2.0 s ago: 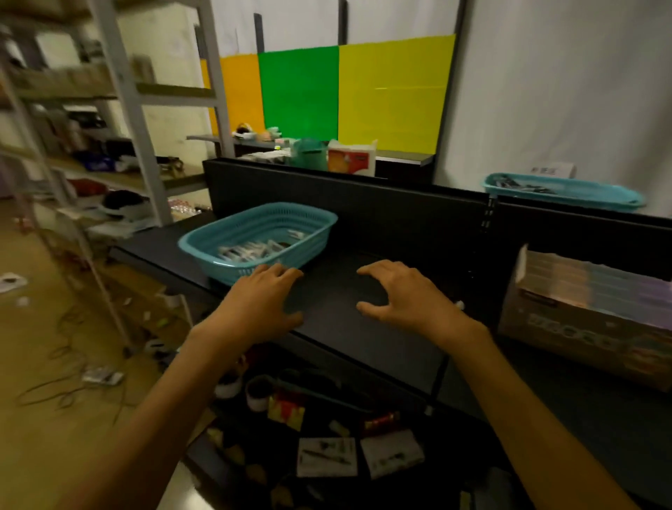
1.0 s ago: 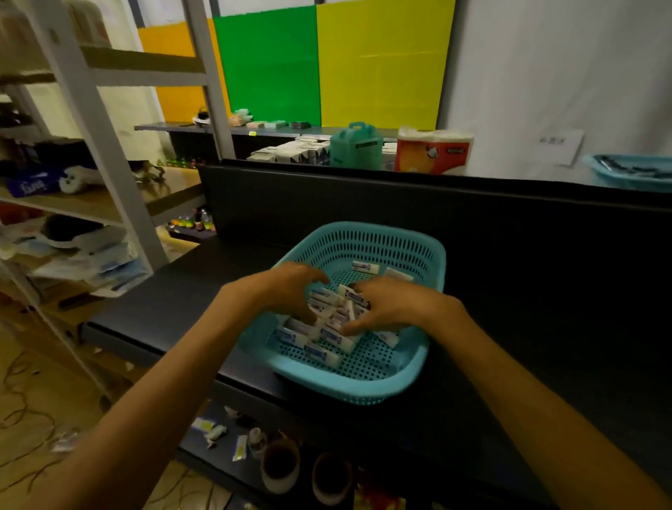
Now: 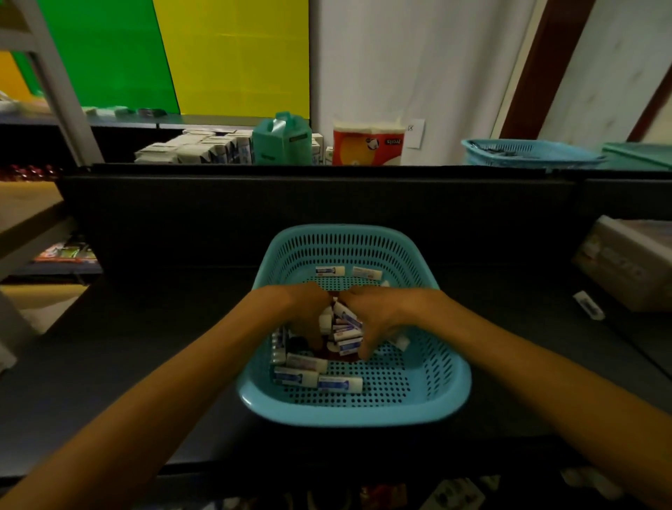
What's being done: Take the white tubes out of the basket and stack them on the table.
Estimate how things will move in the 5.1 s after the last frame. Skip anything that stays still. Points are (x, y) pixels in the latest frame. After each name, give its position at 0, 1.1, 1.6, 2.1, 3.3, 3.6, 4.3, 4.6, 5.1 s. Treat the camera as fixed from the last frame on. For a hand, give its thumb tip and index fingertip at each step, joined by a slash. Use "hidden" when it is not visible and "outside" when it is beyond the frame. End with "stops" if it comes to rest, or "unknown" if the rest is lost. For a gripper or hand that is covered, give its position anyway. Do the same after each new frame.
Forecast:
bunch of white tubes: (324, 320) (321, 301) (324, 296) (372, 282) (540, 291) (540, 280) outside outside outside
bunch of white tubes: (348, 328) (351, 313) (359, 301) (455, 263) (591, 285) (577, 287) outside outside outside
left hand: (319, 351)/(331, 320) (322, 323)/(328, 299) (328, 319)/(333, 290) (373, 306)/(376, 281) (546, 308)/(544, 278) (545, 295)/(545, 267) outside outside outside
right hand: (358, 358)/(335, 302) (363, 336)/(342, 310) (367, 327)/(352, 301) (451, 290)/(442, 262) (592, 302)/(590, 280) (583, 307)/(576, 276) outside outside outside

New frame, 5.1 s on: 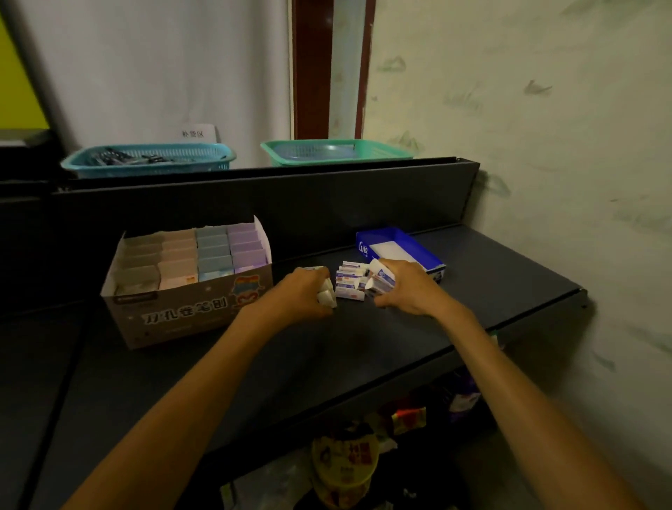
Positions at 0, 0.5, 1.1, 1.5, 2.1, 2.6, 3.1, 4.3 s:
bunch of white tubes: (328, 294) (332, 269) hidden hidden hidden hidden hidden hidden
bunch of white tubes: (380, 278) (351, 255) (364, 257) hidden hidden hidden hidden hidden
left hand: (330, 310)/(330, 273) (340, 283)/(333, 251) (351, 257)/(338, 223) (303, 276)/(282, 232) outside unknown
right hand: (373, 301)/(372, 264) (348, 271)/(346, 248) (358, 248)/(351, 223) (322, 267)/(307, 237) outside unknown

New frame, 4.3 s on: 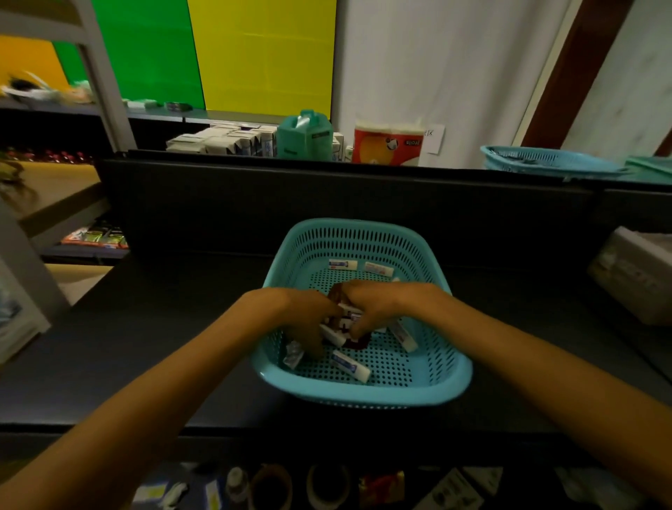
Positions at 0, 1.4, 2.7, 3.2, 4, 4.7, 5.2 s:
bunch of white tubes: (313, 343) (317, 344) (338, 272) (331, 280) (321, 277) (346, 278) (320, 276)
bunch of white tubes: (350, 317) (373, 325) (372, 276) (372, 276) (361, 286) (381, 290) (352, 352)
left hand: (322, 356)/(342, 325) (325, 355)/(342, 330) (353, 261)/(352, 253) (345, 280)/(337, 271) (332, 287)/(332, 274) (358, 287)/(356, 276) (336, 279)/(331, 271)
right hand: (349, 333)/(337, 309) (374, 348)/(378, 331) (379, 274)/(384, 261) (378, 280)/(384, 266) (368, 293)/(357, 278) (386, 305)/(378, 290) (357, 372)/(352, 357)

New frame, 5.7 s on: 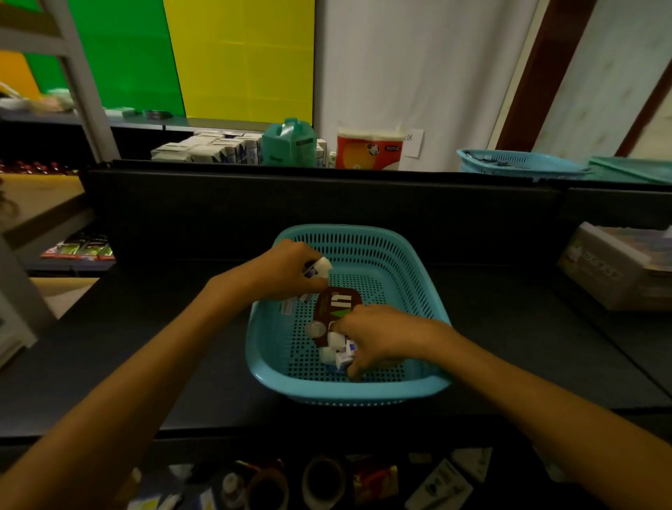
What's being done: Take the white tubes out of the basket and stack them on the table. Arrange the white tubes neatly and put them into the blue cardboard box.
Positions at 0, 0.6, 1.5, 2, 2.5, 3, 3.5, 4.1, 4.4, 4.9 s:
bunch of white tubes: (312, 280) (494, 264) outside outside outside hidden hidden hidden hidden hidden
bunch of white tubes: (340, 352) (596, 288) outside outside outside outside hidden hidden hidden hidden
left hand: (327, 282)/(322, 274) (518, 269)/(508, 258) outside outside outside outside outside outside outside outside
right hand: (344, 375)/(344, 347) (588, 314)/(585, 288) outside outside outside outside outside outside outside outside

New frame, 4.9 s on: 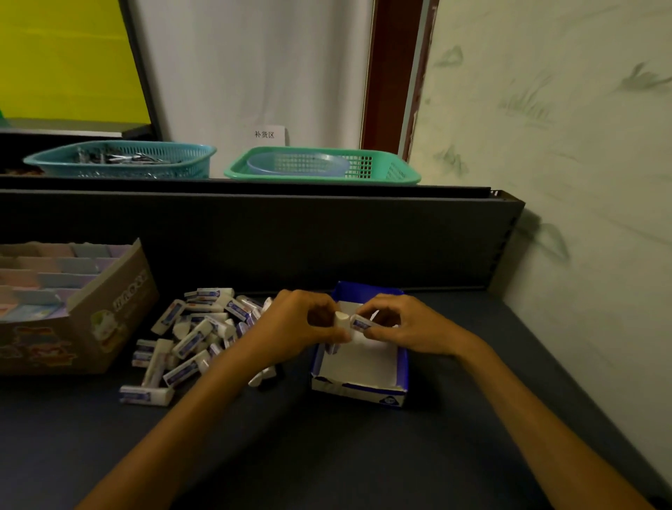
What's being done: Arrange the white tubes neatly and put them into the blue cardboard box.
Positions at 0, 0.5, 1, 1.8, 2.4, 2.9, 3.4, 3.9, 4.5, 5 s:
blue cardboard box: (362, 349) (361, 344) (373, 355) (372, 355) (372, 355) (374, 357) (361, 362) stops
small white tube: (339, 325) (358, 285) (331, 293) (337, 282) (337, 286) (341, 304) (343, 316) stops
small white tube: (363, 324) (381, 279) (355, 283) (374, 275) (372, 276) (369, 287) (368, 295) (367, 310) (367, 316) (366, 316)
left hand: (347, 331)/(347, 316) (363, 290)/(363, 279) (338, 300)/(336, 287) (336, 291)/(340, 271) (335, 294)/(340, 275) (341, 309)/(344, 294) (340, 317)/(343, 304) (336, 311)/(338, 308) stops
right hand: (363, 331)/(353, 317) (376, 284)/(370, 269) (354, 289)/(347, 274) (373, 280)/(373, 262) (377, 282)/(371, 264) (370, 296)/(366, 278) (371, 306)/(363, 288) (366, 313)/(359, 303) (362, 308)/(361, 303) (361, 314)/(360, 307)

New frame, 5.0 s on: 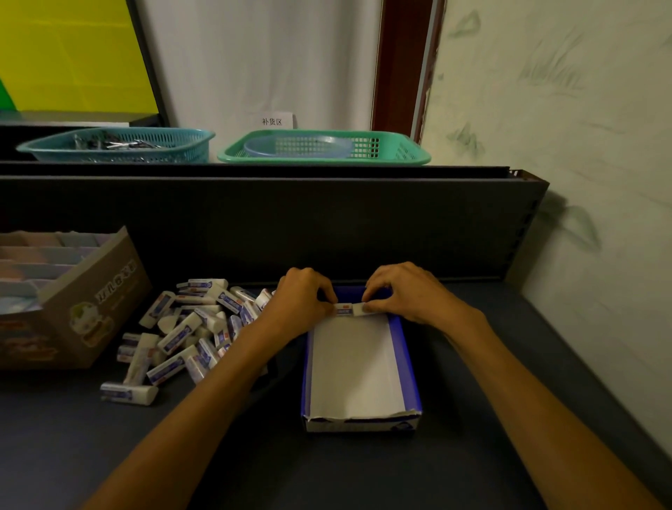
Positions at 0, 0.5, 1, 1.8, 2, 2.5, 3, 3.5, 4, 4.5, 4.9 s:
blue cardboard box: (359, 361) (359, 361) (359, 361) (359, 361) (359, 361) (359, 361) (359, 361) (359, 361) (359, 361) (376, 362) (376, 361)
small white tube: hidden hidden hidden (243, 302) (247, 315) (251, 317) (272, 283) (323, 286) (330, 301) (337, 312) (334, 302)
small white tube: hidden hidden hidden (282, 298) (270, 301) (273, 300) (304, 270) (366, 272) (374, 280) stops
left hand: (334, 302)/(338, 298) (335, 303)/(337, 297) (334, 303)/(338, 299) (253, 313)/(268, 287) (251, 325)/(267, 300) (252, 322)/(265, 305) (276, 294)/(275, 271) (329, 292)/(330, 273) (337, 308)/(340, 291) (347, 319)/(346, 300) (344, 306)/(347, 288)
right hand: (363, 306)/(361, 298) (364, 307)/(363, 301) (365, 306)/(360, 299) (286, 302)/(279, 282) (271, 312)/(267, 292) (276, 319)/(269, 298) (310, 286)/(300, 259) (362, 287)/(359, 262) (371, 287)/(369, 269) (374, 281)/(365, 259) (376, 287)/(375, 262)

